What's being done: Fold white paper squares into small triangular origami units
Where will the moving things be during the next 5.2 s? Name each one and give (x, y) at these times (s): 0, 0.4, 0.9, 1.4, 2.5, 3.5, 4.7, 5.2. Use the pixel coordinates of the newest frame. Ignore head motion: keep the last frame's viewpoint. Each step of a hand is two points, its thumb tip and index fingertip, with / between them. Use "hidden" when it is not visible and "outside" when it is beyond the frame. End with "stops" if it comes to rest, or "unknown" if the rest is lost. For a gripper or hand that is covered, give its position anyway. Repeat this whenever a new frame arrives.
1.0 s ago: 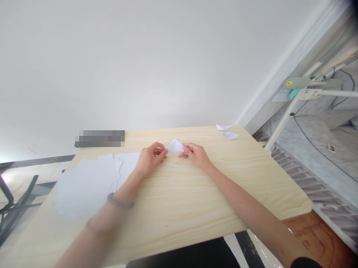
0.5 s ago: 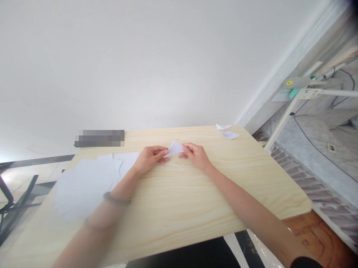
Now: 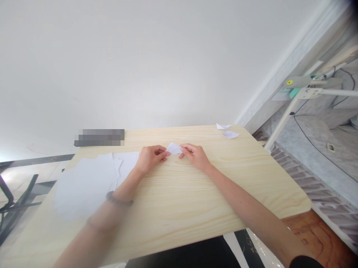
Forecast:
folded white origami paper: (174, 149) (173, 149) (172, 149) (174, 148) (172, 151) (171, 159) (175, 151) (179, 153)
left hand: (170, 154)/(168, 153) (169, 153)/(168, 155) (168, 152)/(168, 160) (168, 153)/(170, 161) (169, 154)/(168, 165) (170, 151)/(171, 153) (174, 158)/(173, 146) (173, 156)/(176, 148)
right hand: (183, 150)/(178, 148) (182, 149)/(179, 150) (181, 149)/(180, 149) (182, 149)/(180, 149) (181, 152)/(179, 157) (179, 154)/(180, 160) (180, 156)/(177, 156) (181, 153)/(179, 154)

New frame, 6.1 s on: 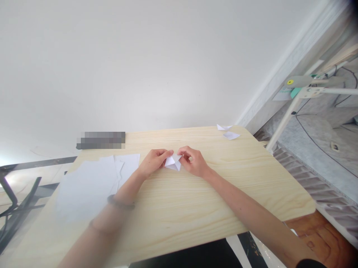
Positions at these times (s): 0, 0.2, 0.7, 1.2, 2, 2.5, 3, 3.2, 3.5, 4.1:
folded white origami paper: (174, 162) (174, 161) (171, 160) (172, 162) (174, 155) (173, 156) (173, 156) (173, 155) (176, 159) (179, 163)
left hand: (173, 152)/(169, 163) (172, 151)/(173, 157) (171, 151)/(172, 153) (173, 152)/(174, 154) (173, 156)/(175, 153) (174, 159)/(176, 155) (176, 162)/(175, 163) (176, 164)/(175, 166) (177, 167)/(175, 170) (174, 159)/(171, 172)
right hand: (181, 159)/(178, 156) (182, 158)/(178, 157) (179, 158)/(180, 161) (179, 158)/(182, 164) (181, 154)/(183, 160) stops

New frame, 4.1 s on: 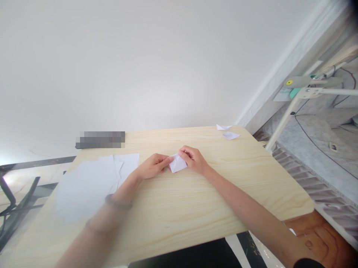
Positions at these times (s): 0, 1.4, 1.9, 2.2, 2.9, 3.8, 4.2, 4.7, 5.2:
folded white origami paper: (178, 163) (177, 160) (172, 155) (173, 155) (174, 156) (174, 151) (173, 151) (173, 155) (172, 155)
left hand: (173, 159)/(170, 172) (173, 157)/(173, 163) (169, 152)/(170, 155) (170, 158)/(173, 149) (173, 164)/(173, 160) (168, 154)/(171, 149) (170, 156)/(172, 154) (172, 156)/(173, 155) (172, 155)/(170, 154)
right hand: (181, 154)/(181, 158) (180, 152)/(179, 156) (179, 155)/(177, 152) (179, 155)/(178, 149) (179, 162)/(176, 157) (182, 153)/(178, 153) (180, 155)/(178, 153) (179, 155)/(178, 155) (180, 156)/(181, 156)

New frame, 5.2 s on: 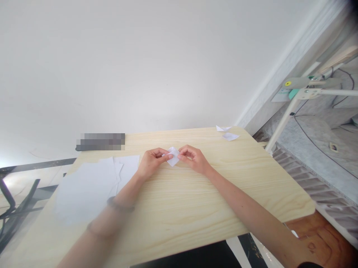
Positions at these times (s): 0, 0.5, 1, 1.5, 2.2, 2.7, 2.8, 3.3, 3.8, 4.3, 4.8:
folded white origami paper: (173, 156) (173, 159) (173, 159) (172, 160) (172, 164) (175, 159) (175, 159) (174, 162) (173, 162) (175, 157) (173, 158)
right hand: (180, 157)/(181, 158) (180, 158)/(182, 155) (179, 158)/(181, 156) (179, 160)/(179, 165) (179, 161)/(180, 166) (181, 157)/(183, 163) (181, 157)/(183, 163) (180, 160)/(181, 165) (181, 158)/(182, 164) (182, 156)/(184, 163) (181, 161)/(183, 168)

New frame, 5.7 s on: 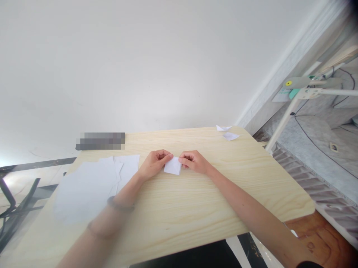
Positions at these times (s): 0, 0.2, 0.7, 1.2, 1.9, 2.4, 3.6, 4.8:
folded white origami paper: (173, 165) (173, 160) (172, 157) (172, 151) stops
left hand: (173, 155)/(173, 160) (173, 154)/(174, 155) (175, 160)/(174, 157) (174, 158)/(175, 157) (172, 156)/(172, 160) (171, 156)/(173, 159) (171, 156)/(173, 155) (167, 155)/(170, 152)
right hand: (180, 161)/(183, 166) (181, 157)/(181, 163) (181, 161)/(184, 165) (180, 158)/(182, 163) (179, 159)/(182, 164) (179, 159)/(181, 164) (181, 153)/(180, 152) (182, 156)/(178, 154)

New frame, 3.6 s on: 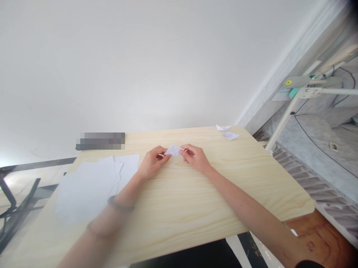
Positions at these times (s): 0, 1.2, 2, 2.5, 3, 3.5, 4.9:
right hand: (181, 152)/(179, 151) (182, 155)/(178, 154) (181, 154)/(180, 155) (181, 154)/(182, 153) (178, 158)/(178, 154) (178, 159)/(181, 165) (179, 156)/(184, 163)

